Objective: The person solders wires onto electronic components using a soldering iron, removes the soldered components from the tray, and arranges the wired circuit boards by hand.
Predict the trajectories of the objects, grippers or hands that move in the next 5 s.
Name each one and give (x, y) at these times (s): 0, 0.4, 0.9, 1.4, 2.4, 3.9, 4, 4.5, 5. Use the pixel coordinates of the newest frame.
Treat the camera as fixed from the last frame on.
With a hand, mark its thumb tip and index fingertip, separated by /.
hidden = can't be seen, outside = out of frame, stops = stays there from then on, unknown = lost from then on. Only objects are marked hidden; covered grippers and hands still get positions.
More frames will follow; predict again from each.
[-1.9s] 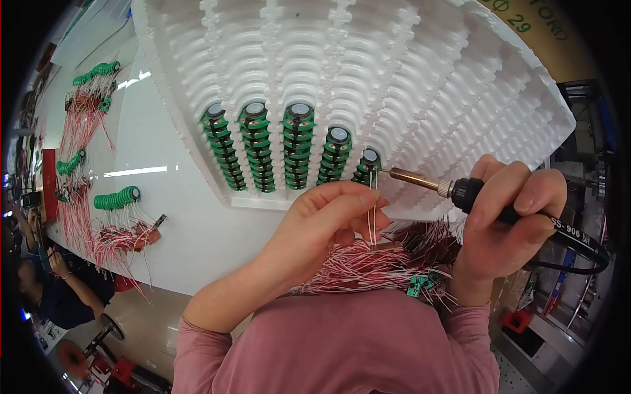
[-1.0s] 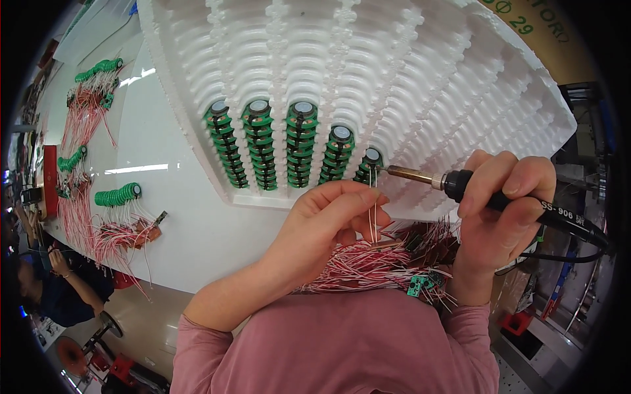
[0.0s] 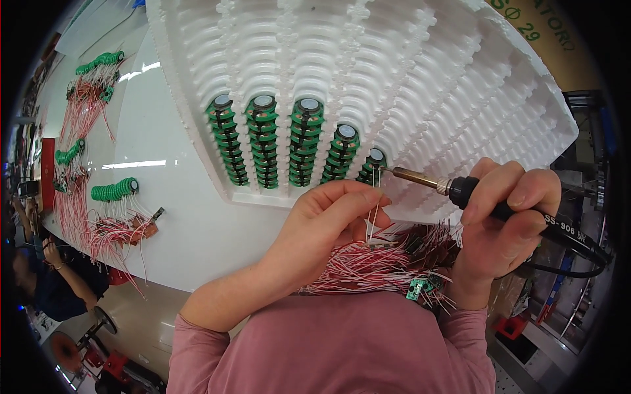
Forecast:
black soldering iron: (465, 192) (457, 190) (454, 194) (447, 195) (447, 199) (451, 201) stops
right hand: (541, 236)/(516, 186) (530, 232)/(508, 185) (523, 246)/(508, 194) (518, 248)/(506, 197) (515, 255)/(504, 203) (519, 260)/(508, 203) (519, 259)/(506, 204) (521, 260)/(507, 206) (525, 263)/(511, 207)

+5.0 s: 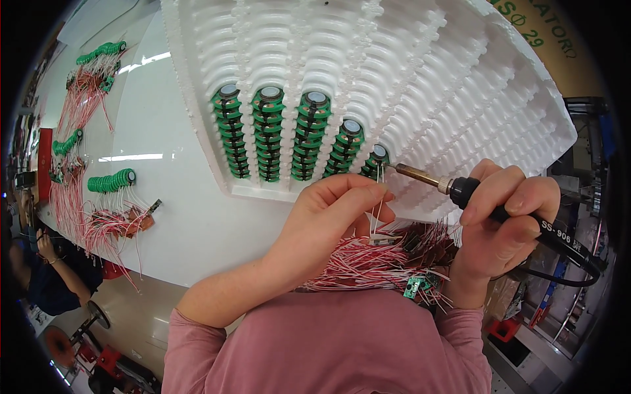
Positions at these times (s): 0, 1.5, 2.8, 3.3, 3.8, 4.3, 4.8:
black soldering iron: (464, 192) (472, 171) (452, 185) (451, 187) (451, 188) stops
small circuit board with wires: (383, 240) (396, 232) hidden hidden (385, 242) stops
left hand: (376, 189)/(387, 196) (375, 178)/(392, 179) unknown
right hand: (533, 248)/(517, 198) (548, 210)/(518, 175) (522, 247)/(508, 192) (521, 241)/(506, 190) (523, 243)/(508, 190) (520, 248)/(506, 193) (516, 254)/(506, 197)

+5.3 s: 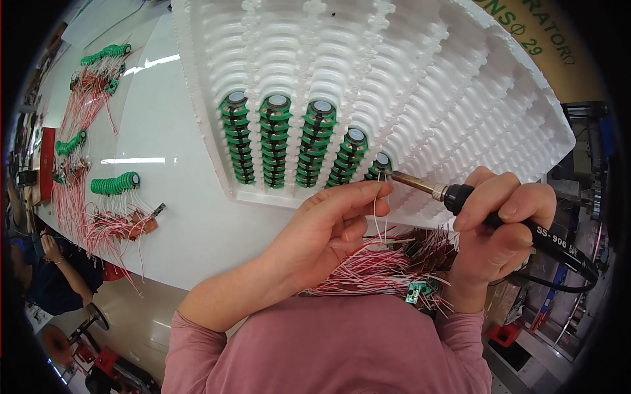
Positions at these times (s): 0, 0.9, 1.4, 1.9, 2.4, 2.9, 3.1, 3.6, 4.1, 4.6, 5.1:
black soldering iron: (458, 199) (449, 197) (456, 197) (447, 193) (468, 199) (573, 311) (576, 313) (568, 322) (551, 268) (547, 286) (548, 340)
round green speaker component: (383, 160) (383, 160) (383, 160) (383, 160) (383, 160) (383, 160) (383, 160) (374, 165) (167, 243) (127, 196) (130, 183)
small circuit board with wires: (389, 244) (388, 245) (387, 245) (387, 247) (387, 248) (429, 280) (435, 285) (411, 304) (176, 345) hidden hidden
right hand: (522, 252)/(509, 203) (514, 247)/(501, 199) (523, 255)/(508, 200) (516, 246)/(501, 194) (543, 255)/(523, 199) unknown

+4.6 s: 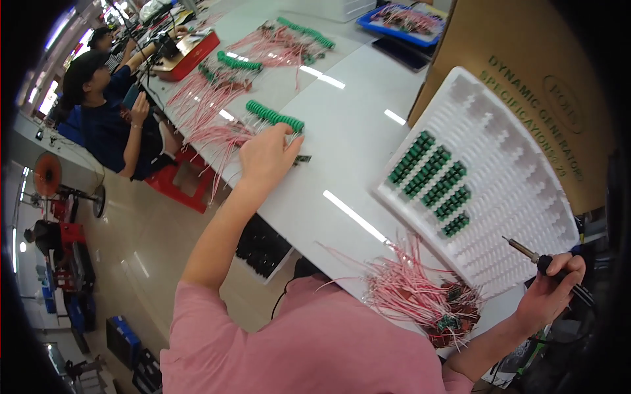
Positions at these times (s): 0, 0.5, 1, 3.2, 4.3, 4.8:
black soldering iron: (547, 265) (538, 381) (524, 350) (522, 335) (548, 331) (541, 344)
round green speaker component: (299, 131) (312, 122) stops
small circuit board with wires: hidden hidden hidden (484, 311) (541, 306) (532, 329)
left hand: (298, 141)/(289, 137) (400, 255)/(406, 243) (466, 282)/(470, 277) (477, 309)/(489, 304) (523, 308)/(545, 291) (462, 309)/(474, 297)

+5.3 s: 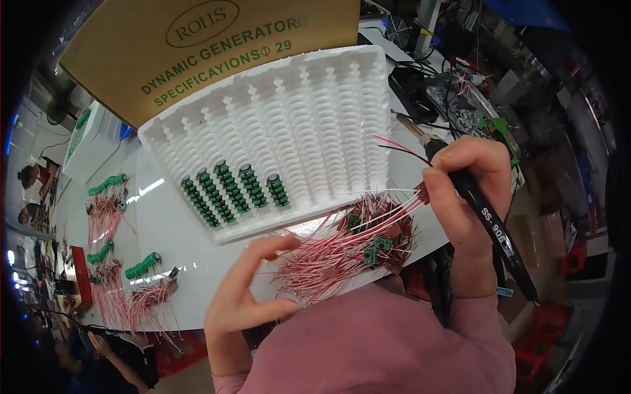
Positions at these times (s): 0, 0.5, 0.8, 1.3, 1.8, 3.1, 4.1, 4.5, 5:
black soldering iron: (461, 180) (421, 197) (406, 202) (385, 216) (392, 235) (381, 243) (360, 246) (370, 236) (335, 172)
small circuit board with wires: (424, 193) (377, 208) (357, 206) (340, 219) (350, 232) (342, 292) (315, 297) (296, 312) (284, 253)
left hand: (296, 300)/(289, 245) (344, 239)/(358, 212) (338, 232)/(341, 200) (327, 237)/(326, 222) (343, 247)/(334, 229) (333, 263)/(338, 249) (307, 272)/(316, 260) (281, 294)/(284, 284) (267, 224)/(275, 228)
right hand: (424, 178)/(451, 156) (375, 194)/(399, 178) (361, 197)/(382, 180) (346, 205)/(360, 199) (361, 223)/(367, 222) (344, 253)/(351, 240) (322, 266)/(330, 249) (332, 262)/(341, 239) (368, 185)/(372, 173)

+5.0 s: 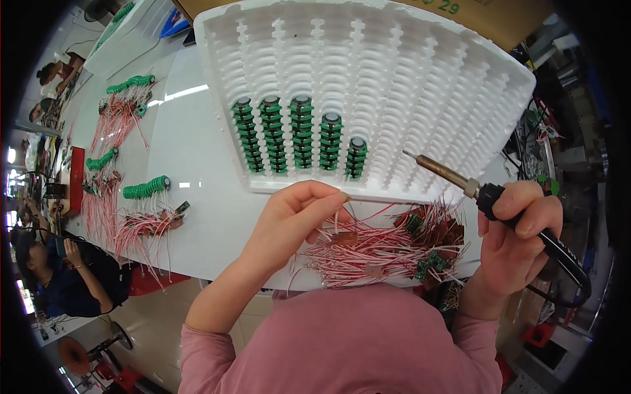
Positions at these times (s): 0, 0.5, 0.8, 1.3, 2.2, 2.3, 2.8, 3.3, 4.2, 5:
black soldering iron: (492, 200) (429, 149) (409, 145) (400, 148) hidden hidden (399, 151) (395, 152) (399, 151) (401, 151)
small circuit board with wires: (344, 238) (351, 210) (353, 209) stops
left hand: (337, 196)/(341, 202) (344, 169)/(353, 174) stops
right hand: (541, 256)/(521, 223) (502, 184)/(467, 164) (456, 166)/(441, 159) (442, 164)/(431, 160) unknown

